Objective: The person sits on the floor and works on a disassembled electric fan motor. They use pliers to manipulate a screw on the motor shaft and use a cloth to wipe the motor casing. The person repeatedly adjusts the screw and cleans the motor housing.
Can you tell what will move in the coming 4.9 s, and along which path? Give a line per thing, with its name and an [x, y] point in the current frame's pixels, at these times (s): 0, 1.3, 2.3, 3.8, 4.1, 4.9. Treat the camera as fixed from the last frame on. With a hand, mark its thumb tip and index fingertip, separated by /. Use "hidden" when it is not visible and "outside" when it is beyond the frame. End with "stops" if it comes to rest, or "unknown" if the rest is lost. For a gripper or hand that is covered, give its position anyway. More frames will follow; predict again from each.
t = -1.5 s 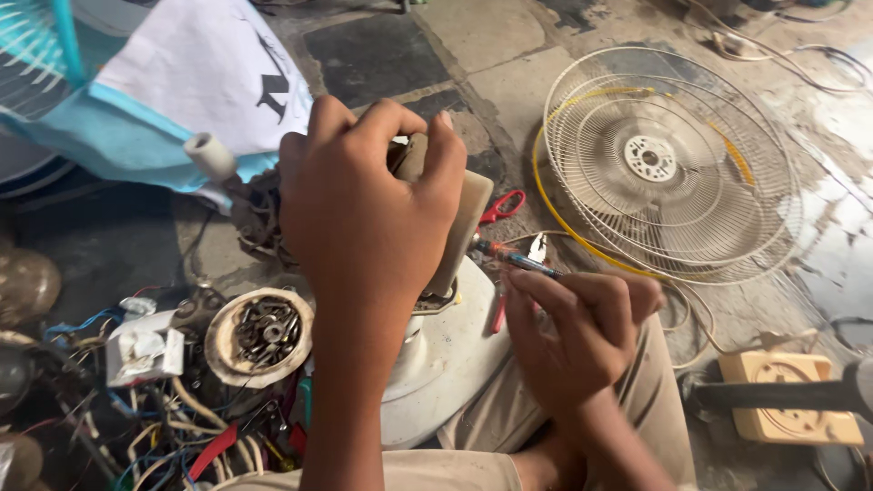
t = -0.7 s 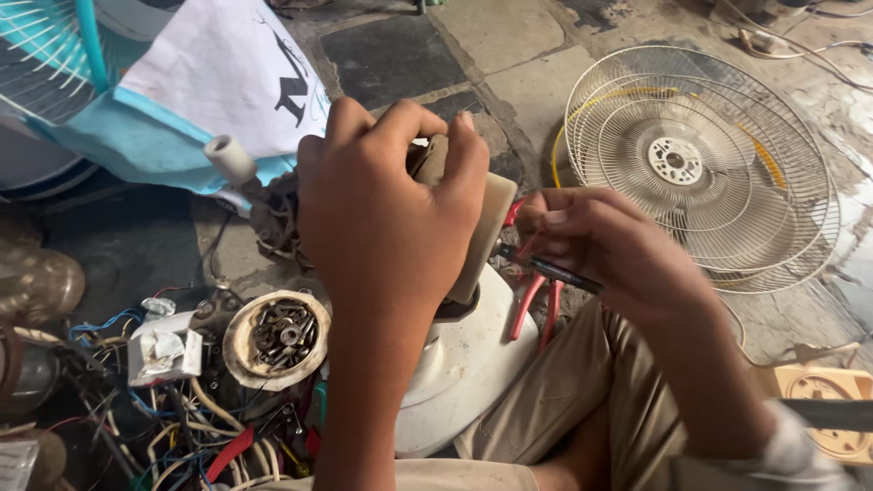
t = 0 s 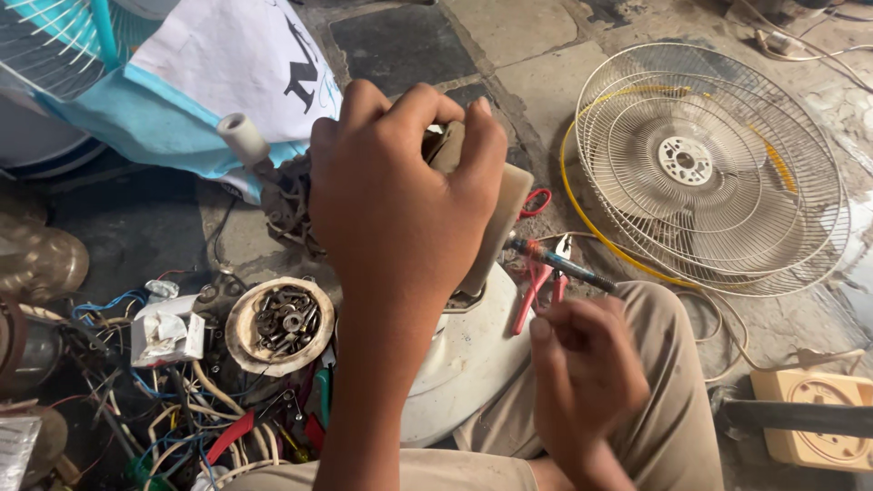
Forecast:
thin red thread: [537, 259] [525, 249] [520, 256] [521, 260] [553, 237] [523, 255]
right hand: [537, 313]/[549, 308] [654, 208]/[634, 212] [552, 226]/[542, 226] [530, 237]/[500, 245] [605, 205]/[588, 208] [540, 252]/[542, 235]

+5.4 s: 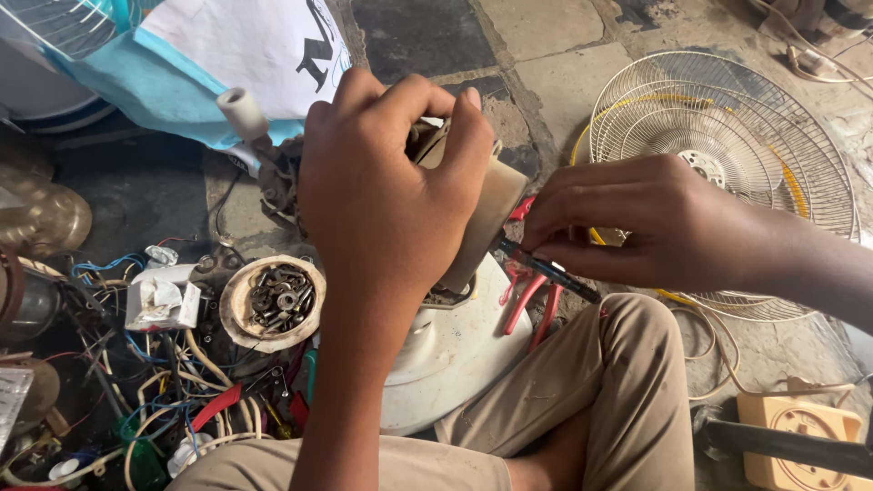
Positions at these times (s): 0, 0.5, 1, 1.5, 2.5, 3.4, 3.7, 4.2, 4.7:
dusty fan motor with shaft: [467, 211] [460, 206] [464, 205] [465, 208] [472, 196] [477, 184] [471, 191] [471, 181] [463, 196]
thin red thread: [521, 262] [517, 259] [520, 260] [503, 265] [520, 263] [526, 298] [518, 267] [527, 239] [516, 266]
left hand: [475, 104]/[451, 125] [478, 105]/[453, 125] [484, 120]/[466, 126] [477, 113]/[461, 127] [479, 104]/[462, 121] [480, 93]/[458, 121] [475, 95]/[456, 121] [471, 97]/[451, 124] [465, 96]/[446, 119]
right hand: [545, 260]/[537, 241] [550, 264]/[531, 241] [561, 243]/[560, 229] [636, 235]/[639, 228] [575, 218]/[577, 247] [556, 362]/[563, 343] [523, 300]/[520, 300] [657, 153]/[643, 182] [568, 324]/[552, 334]

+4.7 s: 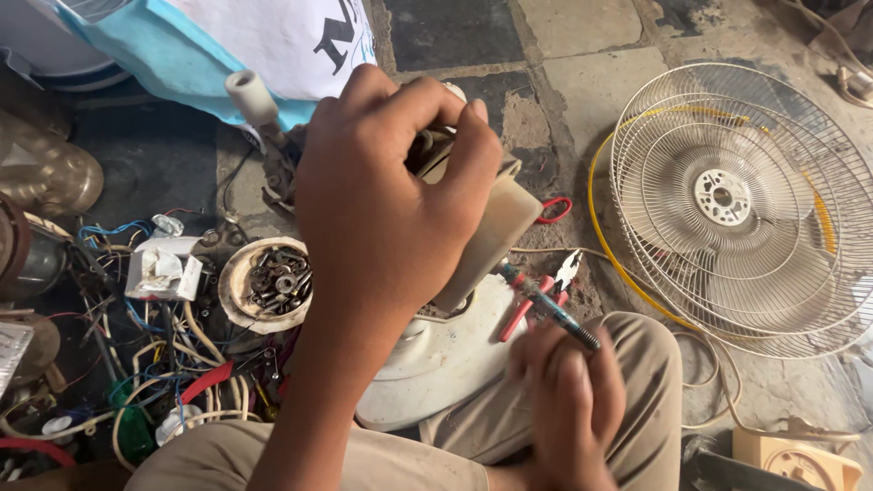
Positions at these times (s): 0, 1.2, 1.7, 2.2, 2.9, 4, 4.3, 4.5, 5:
dusty fan motor with shaft: [471, 218] [462, 224] [468, 217] [462, 216] [474, 218] [479, 220] [482, 220] [491, 216] [420, 193]
thin red thread: [524, 286] [513, 266] [518, 264] [618, 314] [528, 282] [535, 293] [537, 292] [544, 283] [502, 276]
left hand: [484, 111]/[461, 133] [473, 122]/[450, 142] [479, 123]/[457, 146] [477, 119]/[458, 140] [486, 118]/[463, 146] [482, 125]/[456, 162] [492, 119]/[464, 160] [484, 138]/[459, 165] [454, 347]/[470, 355]
right hand: [571, 355]/[553, 363] [568, 318]/[558, 281] [506, 281]/[519, 269] [697, 295]/[690, 297] [633, 260]/[642, 234] [538, 360]/[563, 350] [564, 379]/[590, 374] [551, 387]/[571, 379] [510, 396]/[522, 374]

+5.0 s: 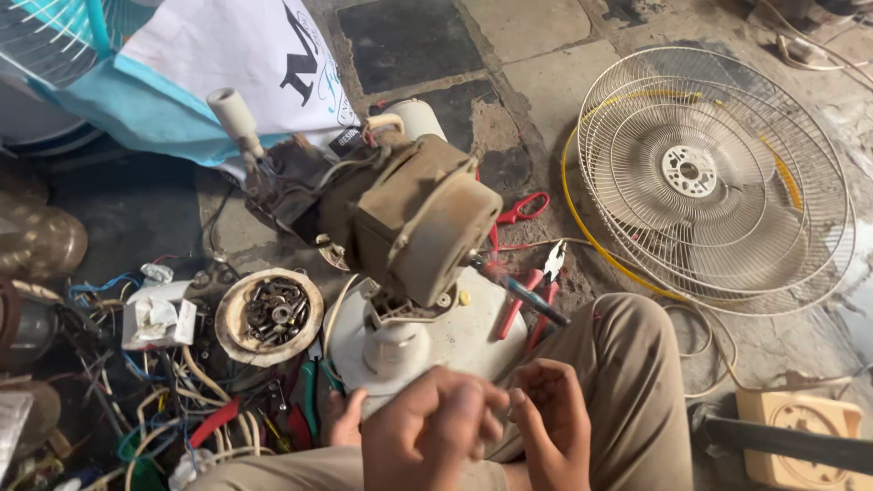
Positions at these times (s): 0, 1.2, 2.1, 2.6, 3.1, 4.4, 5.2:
thin red thread: [496, 274] [498, 260] [498, 265] [505, 264] stops
left hand: [458, 344]/[475, 351] [469, 315]/[470, 311] [471, 315]/[472, 311] [466, 317]/[468, 317] [462, 316]/[464, 316] [461, 311]/[458, 307] [461, 315]/[465, 318]
right hand: [518, 392]/[528, 369] [529, 301]/[559, 258] [525, 271]/[528, 250] [517, 222]/[510, 232] [540, 224]/[537, 239] [542, 269]/[534, 281] [696, 323]/[697, 363]

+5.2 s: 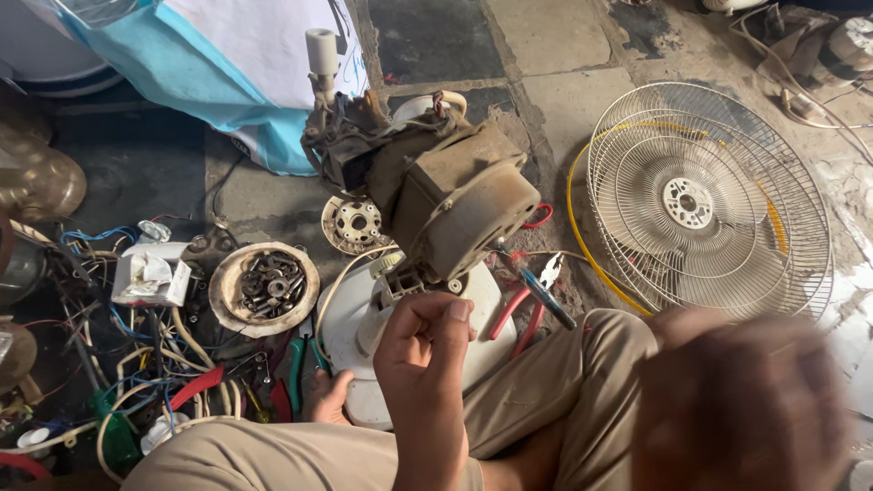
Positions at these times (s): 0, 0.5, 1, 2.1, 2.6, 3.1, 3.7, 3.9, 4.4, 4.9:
thin red thread: [518, 265] [521, 269] [503, 269] [506, 279] [514, 268] [513, 263] [487, 275] [499, 268] [499, 268] [501, 276]
left hand: [461, 312]/[464, 317] [518, 308]/[495, 290] [498, 272]/[491, 270] [411, 316]/[406, 311] [446, 324]/[443, 330] [484, 305]/[475, 282] [478, 303]/[471, 303] [485, 305]/[473, 305] [478, 296]/[473, 293] [475, 310]/[494, 287]
right hand: [688, 333]/[687, 369] [585, 296]/[591, 255] [559, 301]/[568, 252] [491, 295]/[497, 257] [565, 230]/[552, 237] [569, 258]/[562, 242] [561, 291]/[544, 275] [541, 288]/[520, 274] [486, 291]/[476, 293] [526, 377]/[517, 367]

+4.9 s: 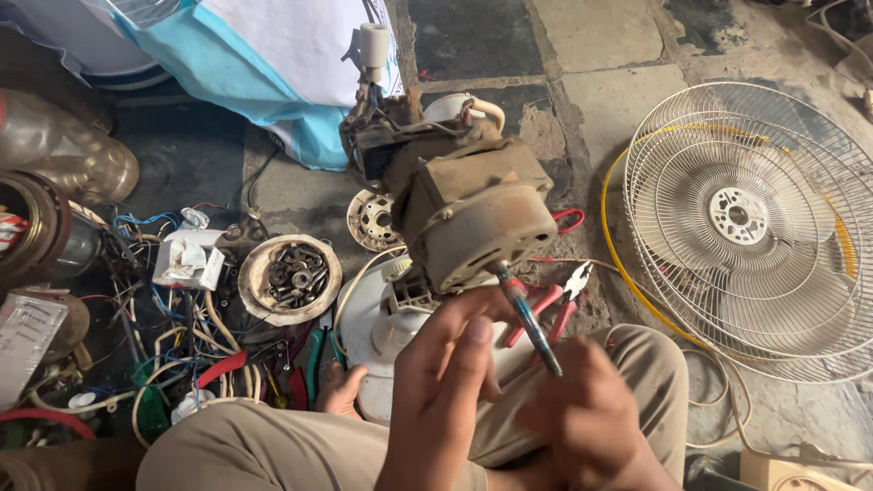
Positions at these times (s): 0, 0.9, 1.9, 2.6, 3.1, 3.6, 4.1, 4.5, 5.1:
dusty fan motor with shaft: [467, 202] [440, 261] [452, 283] [444, 237] [489, 234] [506, 197] [491, 198] stops
thin red thread: [513, 288] hidden hidden hidden [492, 323] [520, 305] [515, 311] stops
left hand: [481, 322]/[505, 298] [471, 290]/[492, 316] [493, 412]/[515, 476] [435, 424]/[431, 358] [441, 388]/[445, 340] [512, 299]/[503, 292] [501, 297]/[495, 305] [605, 314]/[609, 277] [394, 335]/[402, 335]
right hand: [533, 396]/[524, 384] [395, 214]/[402, 186] [406, 222]/[413, 197] [402, 191]/[404, 171] [656, 262]/[653, 214] [544, 339]/[539, 324] [667, 325]/[651, 320] [560, 306]/[569, 288] [474, 378]/[489, 368]

